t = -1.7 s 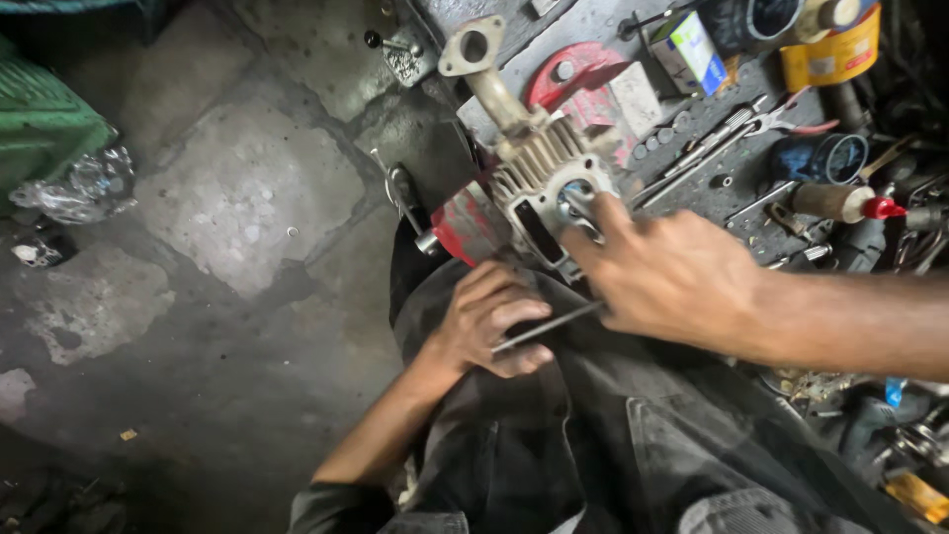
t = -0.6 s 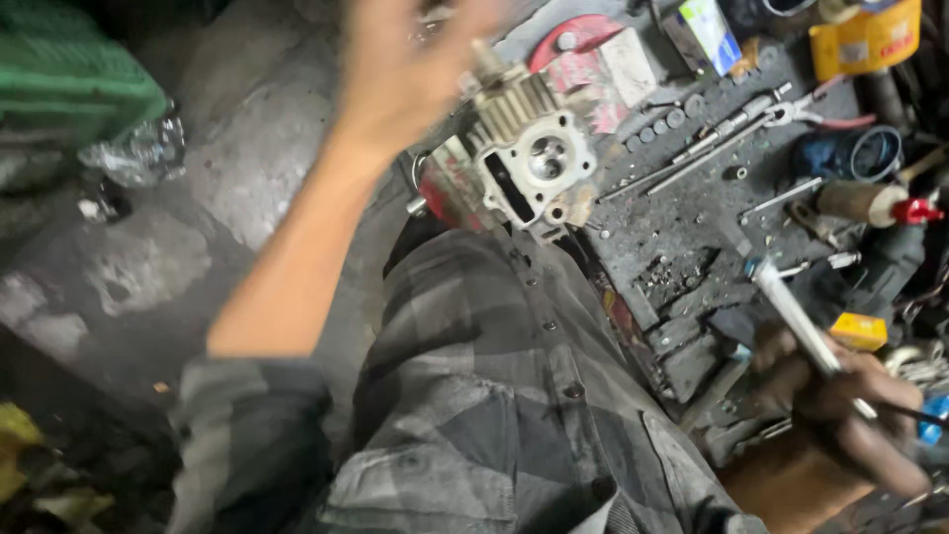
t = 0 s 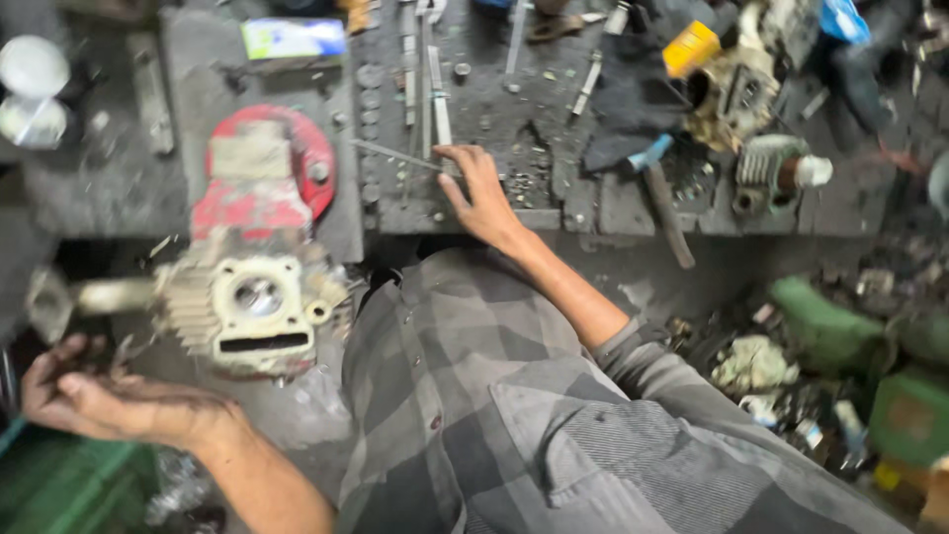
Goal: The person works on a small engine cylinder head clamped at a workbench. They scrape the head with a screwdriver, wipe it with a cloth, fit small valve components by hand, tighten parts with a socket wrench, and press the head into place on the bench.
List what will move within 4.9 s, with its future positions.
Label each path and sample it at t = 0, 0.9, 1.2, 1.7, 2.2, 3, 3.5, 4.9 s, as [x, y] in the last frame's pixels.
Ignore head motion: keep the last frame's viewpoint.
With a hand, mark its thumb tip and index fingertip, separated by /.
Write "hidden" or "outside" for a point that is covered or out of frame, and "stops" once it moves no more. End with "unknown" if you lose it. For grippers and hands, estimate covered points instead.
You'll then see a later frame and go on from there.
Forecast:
metal T-handle socket wrench: [442, 125] [420, 144] stops
light teal cloth: hidden hidden hidden hidden hidden [606, 272] [550, 345] [311, 306]
left hand: [69, 381]/[55, 358] [105, 351]/[62, 356] [113, 346]/[74, 344] [117, 338]/[81, 334] [71, 340]/[55, 338] [356, 412]/[337, 423] [559, 364]/[543, 338] [416, 334]/[413, 295]
right hand: [444, 181]/[439, 151] [473, 257]/[478, 253] [474, 272]/[481, 249] [498, 293]/[495, 277] [526, 317]/[526, 306] [642, 231]/[635, 239] [585, 350]/[568, 313] [306, 310]/[297, 296]

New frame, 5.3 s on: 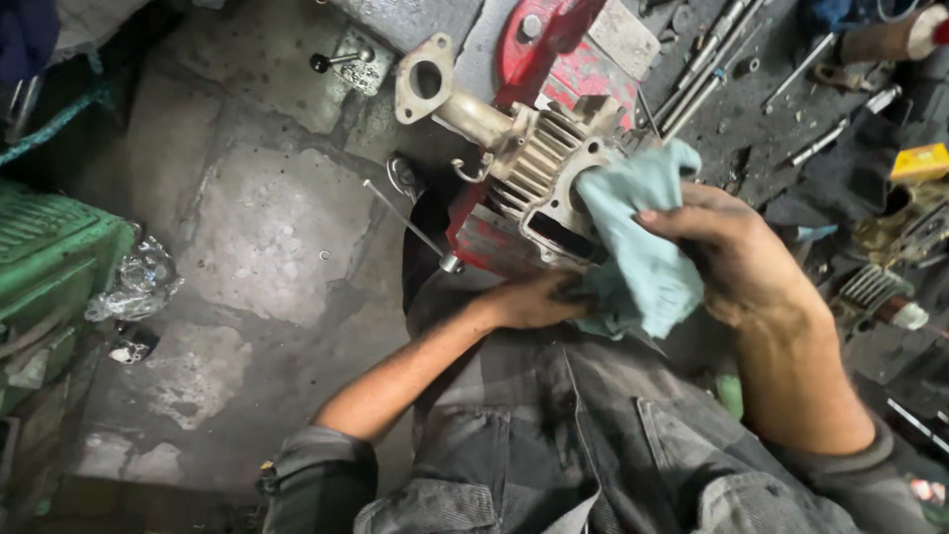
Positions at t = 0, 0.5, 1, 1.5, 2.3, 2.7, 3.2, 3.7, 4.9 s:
light teal cloth: [645, 237] [585, 198] [588, 242] [781, 283] [725, 244] [711, 236] [727, 198] [735, 177] [711, 220]
small engine valve: [728, 26] [728, 26] [728, 26] [728, 26] hidden hidden [927, 262] [868, 283] hidden
left hand: [592, 311]/[605, 285] [602, 280]/[619, 247] [590, 245]/[581, 200] [677, 297]/[699, 256] outside [806, 30]/[812, 9] [832, 275]/[878, 272] [767, 313]/[822, 318] [717, 288]/[751, 301]
right hand: [658, 219]/[631, 211] [626, 261]/[599, 202] [617, 252]/[609, 191] [874, 328]/[841, 319] [656, 287]/[706, 246] [716, 259]/[701, 218] [712, 223]/[729, 186] [698, 218]/[724, 189] [714, 238]/[687, 188]

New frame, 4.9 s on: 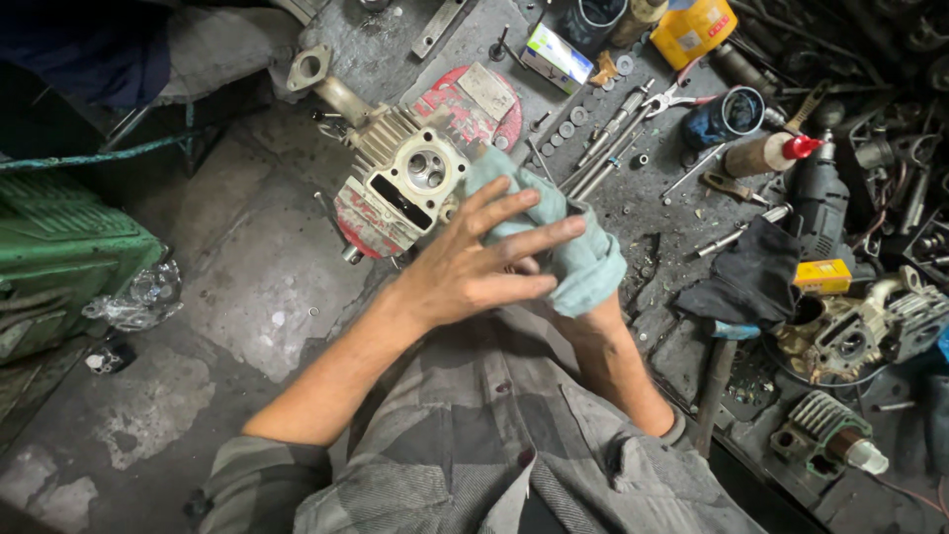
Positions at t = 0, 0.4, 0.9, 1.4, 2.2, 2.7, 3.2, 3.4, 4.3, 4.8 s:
light teal cloth: [556, 237] [553, 261] [549, 260] [544, 236] [527, 251] [534, 293] [554, 350] [659, 387] [614, 399] hidden
small engine valve: hidden hidden [488, 276] [559, 248] [544, 268] [525, 294] [592, 349] [741, 397] [605, 412] hidden
left hand: [535, 277]/[550, 280] [490, 291]/[504, 269] [466, 293]/[476, 262] [517, 274]/[512, 245] [504, 276]/[500, 251] [486, 298]/[489, 272] [553, 356]/[578, 306] [588, 375]/[607, 348] [585, 459]/[612, 474] [553, 455]/[601, 458]
right hand: [551, 247]/[542, 213] [523, 311]/[499, 273] [532, 315]/[508, 273] [528, 275]/[539, 233] [509, 290]/[521, 268] [510, 311]/[531, 292] [545, 345]/[563, 303] [672, 377]/[694, 345] [574, 403]/[582, 374] [560, 381]/[566, 366]

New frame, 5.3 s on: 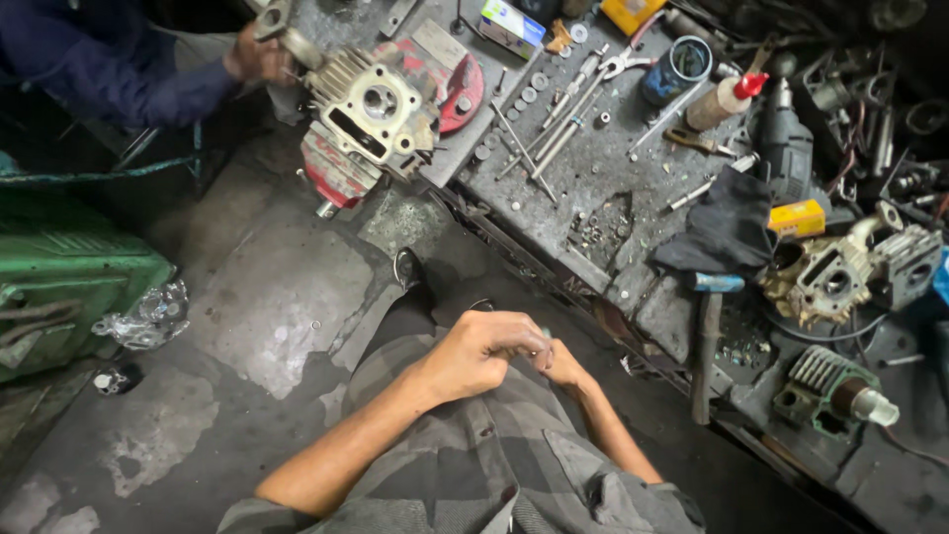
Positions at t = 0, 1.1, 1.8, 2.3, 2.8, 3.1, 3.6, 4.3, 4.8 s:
small engine valve: hidden [410, 264] [397, 174] [388, 110] [386, 114] [382, 111] [385, 111] [381, 105] [375, 98]
left hand: [497, 359]/[540, 358] [399, 295]/[392, 300] [290, 197]/[267, 179] [324, 135]/[334, 111] [343, 124]/[369, 101] [340, 122]/[359, 92] [336, 119]/[349, 82] [331, 109]/[340, 75] [333, 111]/[350, 80]
right hand: [513, 372]/[509, 354] [441, 279]/[421, 250] [410, 101]/[429, 104] [400, 143]/[398, 120] [385, 136]/[389, 123] [381, 137]/[386, 118] [379, 156]/[387, 121] [404, 155]/[384, 116] [398, 145]/[387, 91]

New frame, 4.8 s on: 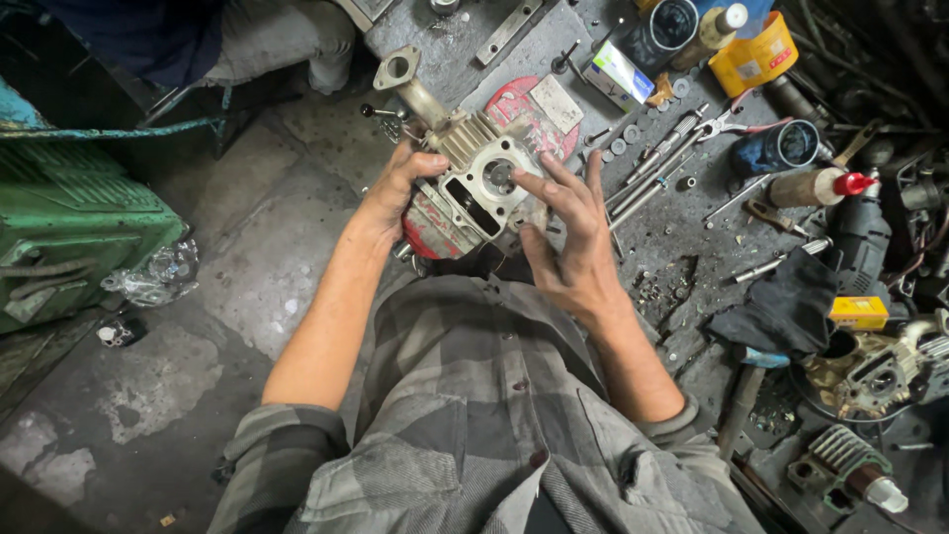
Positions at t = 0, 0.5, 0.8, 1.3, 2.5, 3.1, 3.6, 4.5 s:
left hand: [438, 161]/[448, 117] [438, 164]/[442, 115] [436, 163]/[447, 119] [435, 165]/[438, 122] [432, 163]/[447, 124] [433, 165]/[460, 135] [436, 167]/[454, 116] [436, 163]/[455, 117]
right hand: [514, 223]/[521, 175] [522, 219]/[519, 170] [532, 209]/[543, 169] [536, 215]/[530, 175] [587, 240]/[574, 164] [586, 224]/[578, 173] [562, 240]/[571, 174] [518, 220]/[527, 151]

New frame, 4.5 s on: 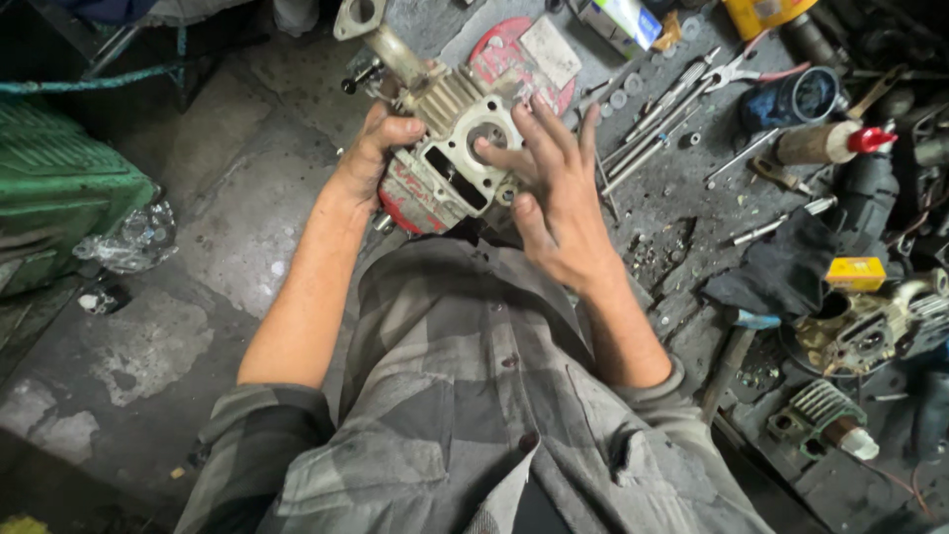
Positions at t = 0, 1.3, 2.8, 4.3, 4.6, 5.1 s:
right hand: [505, 193]/[515, 112] [527, 198]/[546, 145] [589, 180]/[650, 143] [491, 199]/[508, 126] [494, 201]/[491, 140] [494, 214]/[533, 109]

